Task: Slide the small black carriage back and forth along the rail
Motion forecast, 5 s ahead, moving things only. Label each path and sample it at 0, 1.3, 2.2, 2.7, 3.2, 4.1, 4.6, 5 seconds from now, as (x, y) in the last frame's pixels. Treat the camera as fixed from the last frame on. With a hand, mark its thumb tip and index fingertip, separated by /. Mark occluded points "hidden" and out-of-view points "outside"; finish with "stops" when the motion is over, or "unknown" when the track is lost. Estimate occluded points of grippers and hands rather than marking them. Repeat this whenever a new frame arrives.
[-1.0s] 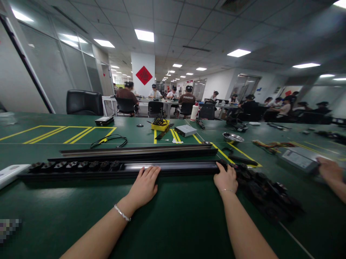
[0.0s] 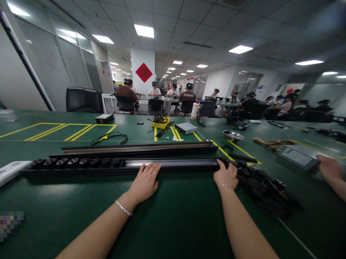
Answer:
small black carriage: (117, 162) (117, 162) hidden hidden hidden (127, 161) stops
left hand: (155, 181)/(162, 166) (156, 181)/(163, 165) (129, 163)/(127, 158) (132, 164)/(132, 158) (132, 163)/(132, 159) (129, 163)/(124, 160) (130, 162)/(126, 160) (131, 162)/(128, 160)
right hand: (221, 170)/(219, 161) (182, 168)/(181, 154) (168, 174)/(165, 164) stops

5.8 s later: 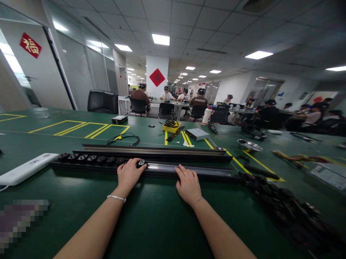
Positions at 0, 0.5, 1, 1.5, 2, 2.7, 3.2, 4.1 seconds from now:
left hand: (145, 164)/(141, 161) (140, 165)/(140, 160) (138, 166)/(140, 163) (138, 165)/(139, 163) stops

